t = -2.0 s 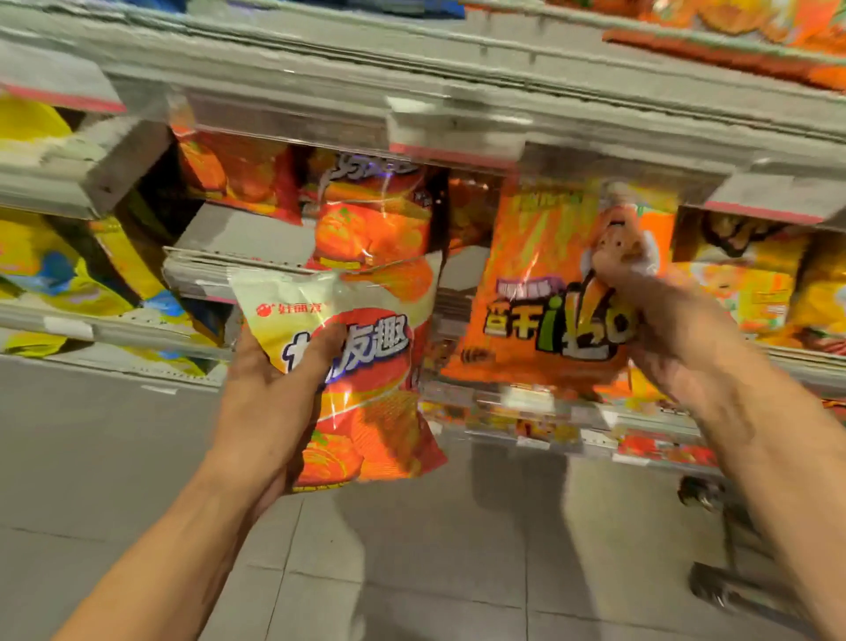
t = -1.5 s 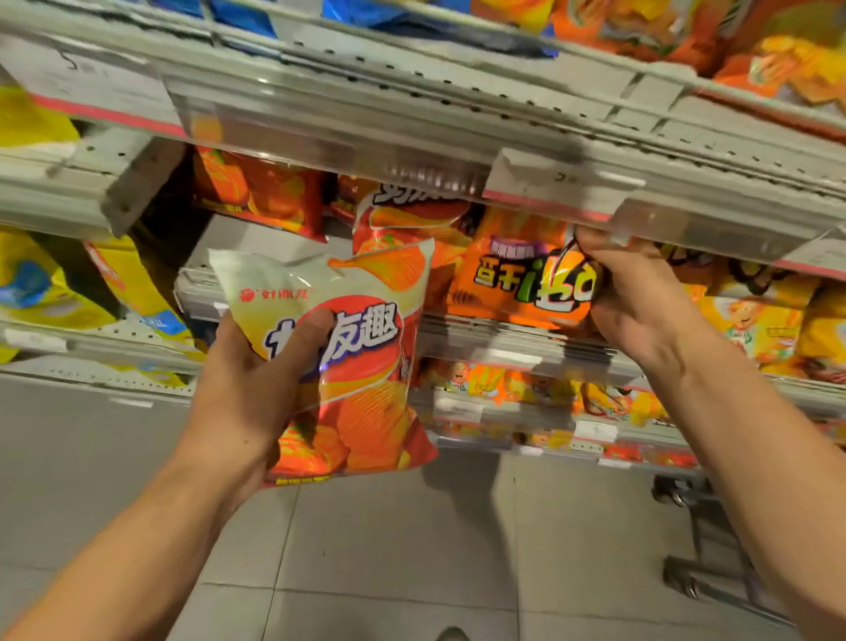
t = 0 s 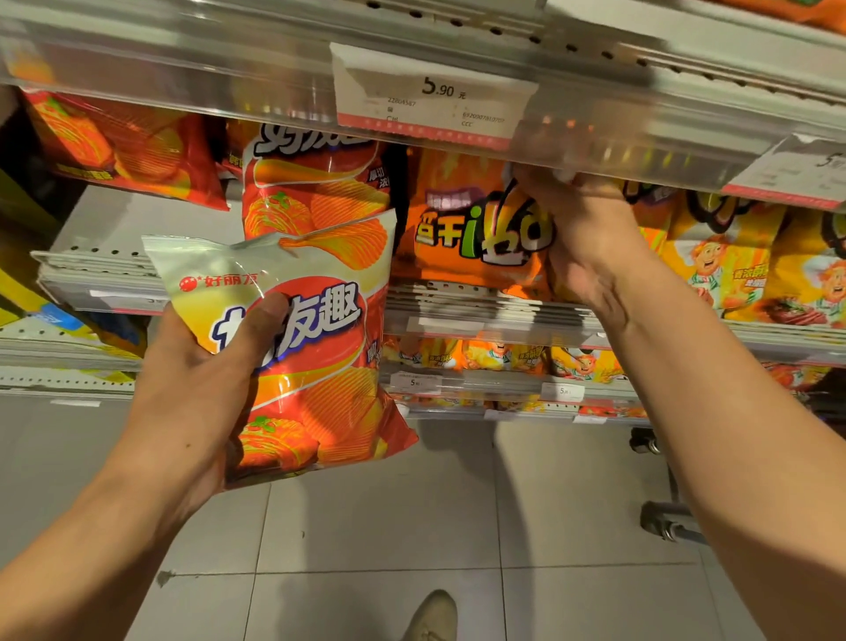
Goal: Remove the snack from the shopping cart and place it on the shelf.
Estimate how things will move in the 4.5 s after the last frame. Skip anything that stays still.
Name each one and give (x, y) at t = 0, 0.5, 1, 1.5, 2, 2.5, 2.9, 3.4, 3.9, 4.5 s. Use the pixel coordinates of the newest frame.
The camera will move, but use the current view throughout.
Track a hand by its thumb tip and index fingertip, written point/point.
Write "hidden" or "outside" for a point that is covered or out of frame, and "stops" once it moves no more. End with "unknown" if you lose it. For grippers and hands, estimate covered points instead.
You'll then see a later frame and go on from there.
red and cream chip bag: (297, 350) (259, 372) (274, 370) (304, 348) (267, 336) (194, 327) (138, 290) (115, 173) (144, 184) (118, 175)
orange potato stick bag: (478, 215) (503, 255) (513, 269) (504, 261) (483, 224) (471, 238) (423, 241) (378, 229) (384, 237) (412, 246)
left hand: (275, 294)/(255, 279) (242, 318)/(219, 300) (256, 312)/(238, 303) (289, 306)/(272, 277) (241, 294)/(214, 277) (134, 277)/(129, 273) (53, 206)/(77, 216) (43, 83)/(56, 73) (54, 112)/(73, 124) (140, 261)/(150, 213)
right hand: (513, 177)/(512, 168) (541, 234)/(537, 224) (545, 269)/(522, 265) (512, 271)/(498, 275) (544, 215)/(544, 206) (540, 168)/(538, 197) (492, 167)/(489, 187) (429, 178)/(433, 173) (431, 193)/(433, 188) (447, 215)/(455, 192)

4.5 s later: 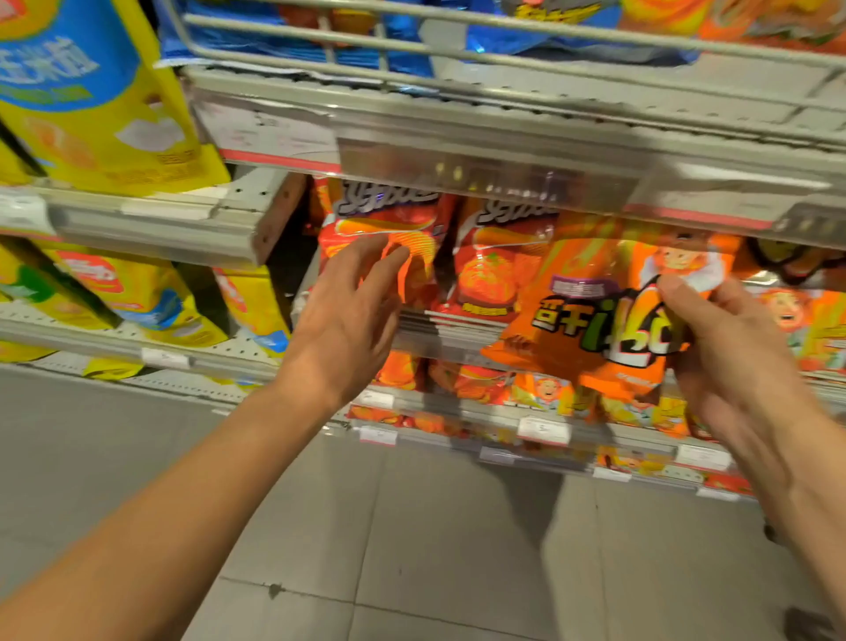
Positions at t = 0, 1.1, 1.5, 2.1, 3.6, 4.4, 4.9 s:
orange potato stick bag: (615, 301) (609, 278) (687, 305) (672, 288) (659, 283) stops
left hand: (396, 303)/(405, 267) (603, 252)/(617, 266) (631, 251)/(651, 262) (680, 270)/(675, 252) (657, 366)/(654, 306) (560, 375)/(545, 300) (816, 488)/(792, 398)
right hand: (663, 277)/(663, 257) (760, 364)/(766, 343) (789, 334)/(804, 325) (695, 368)/(697, 329) (677, 391)/(695, 331) (654, 415)/(663, 329) outside

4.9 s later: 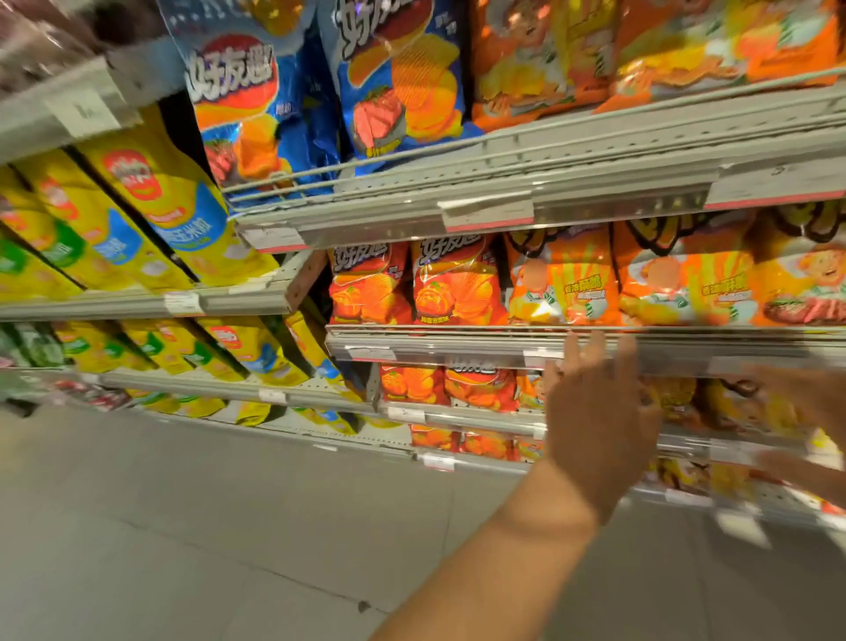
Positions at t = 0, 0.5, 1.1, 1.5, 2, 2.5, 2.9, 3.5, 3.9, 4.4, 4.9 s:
orange potato stick bag: hidden outside outside outside hidden hidden hidden hidden hidden (610, 351) (448, 298)

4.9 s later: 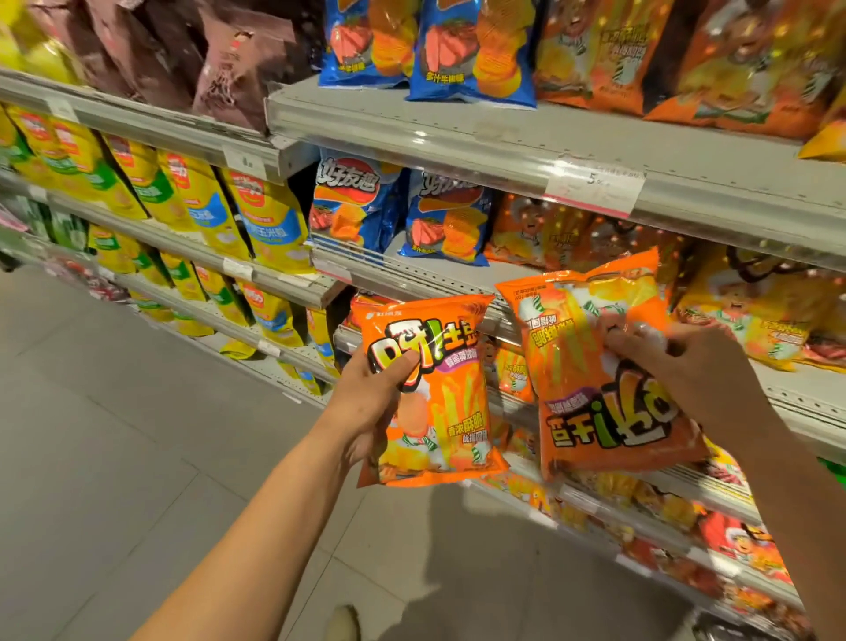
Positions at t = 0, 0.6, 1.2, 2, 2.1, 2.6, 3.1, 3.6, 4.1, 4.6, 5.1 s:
orange potato stick bag: (431, 390) (449, 318) (527, 258) (527, 261) (526, 261) (527, 263) (521, 254) stops
orange potato stick bag: (605, 367) (613, 390) (687, 335) (653, 340) (648, 342) (656, 349) (634, 329) (573, 343) (630, 284) (636, 290) (632, 295)
left hand: (414, 353)/(411, 342) (457, 281)/(465, 279) (522, 211)/(524, 209) (530, 220)/(531, 220) (530, 214)/(532, 220) (526, 223)/(511, 235) (562, 270)/(563, 238) (596, 315)/(602, 312) (623, 267)/(617, 253) (647, 290)/(640, 293) (635, 278)/(606, 261)
right hand: (606, 336)/(668, 379) (640, 349)/(671, 416) (706, 293)/(719, 337) (674, 302)/(683, 341) (671, 302)/(686, 348) (678, 315)/(682, 358) (649, 293)/(665, 332) (592, 302)/(595, 304) (714, 305)/(707, 300) (659, 323)/(670, 331) (661, 324)/(661, 336)

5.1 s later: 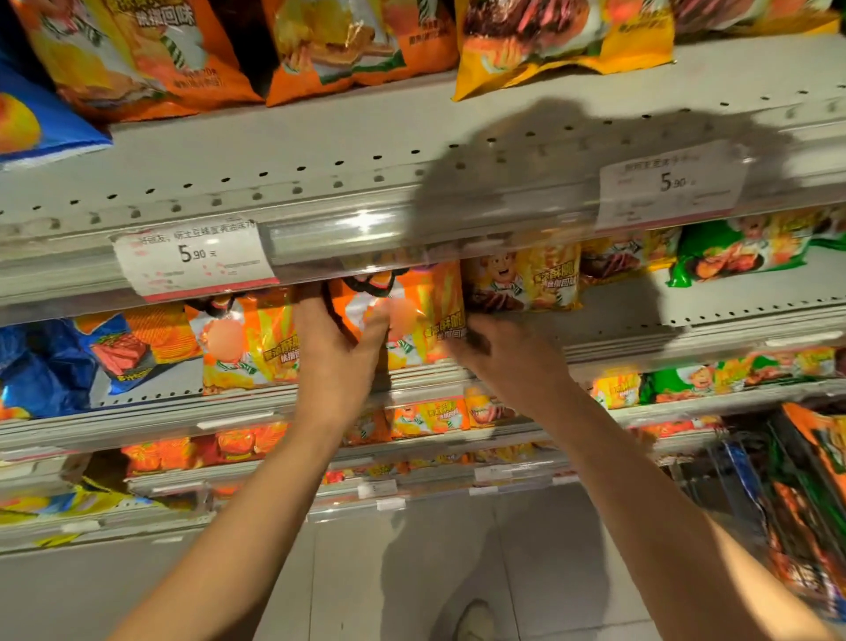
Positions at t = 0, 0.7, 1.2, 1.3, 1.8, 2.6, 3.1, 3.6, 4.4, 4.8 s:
left hand: (384, 304)/(349, 291) (460, 401)/(419, 317) (795, 582)/(774, 493) outside/(843, 506) outside outside outside outside outside outside
right hand: (441, 337)/(455, 338) (482, 356)/(481, 326) outside outside outside outside outside outside outside outside

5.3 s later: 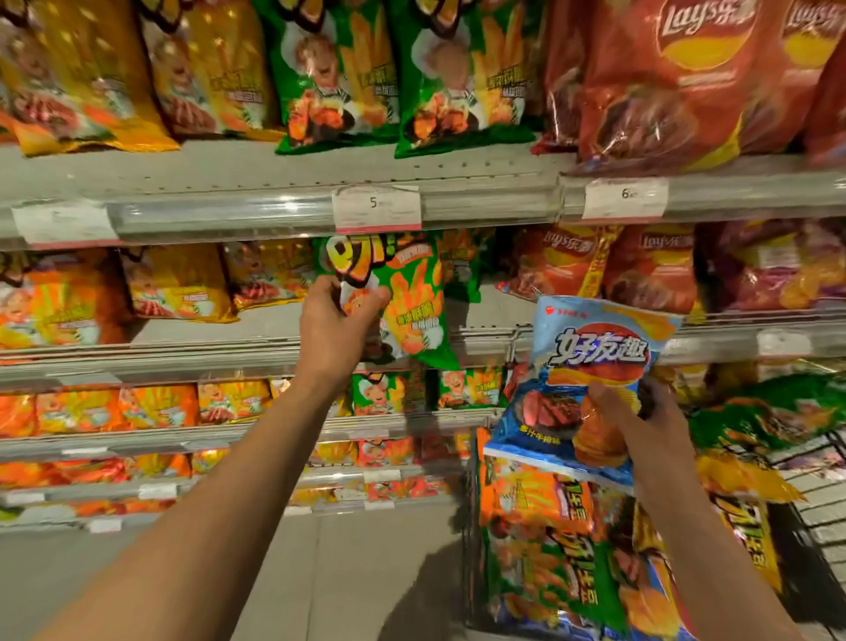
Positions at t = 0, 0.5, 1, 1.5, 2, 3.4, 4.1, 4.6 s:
green potato stick bag: (394, 293) (464, 279) (468, 282) (462, 287) (459, 279) hidden hidden hidden
blue chip bag: (584, 390) (550, 367) (548, 368) (548, 364) (528, 354) outside outside outside
left hand: (387, 289)/(368, 290) (449, 260)/(442, 263) (469, 269)/(450, 275) (453, 275)/(436, 280) (422, 321)/(421, 299) outside outside outside
right hand: (599, 380)/(614, 366) (563, 364)/(575, 347) (561, 365)/(574, 346) (562, 361)/(572, 342) (534, 364)/(546, 342) outside outside outside

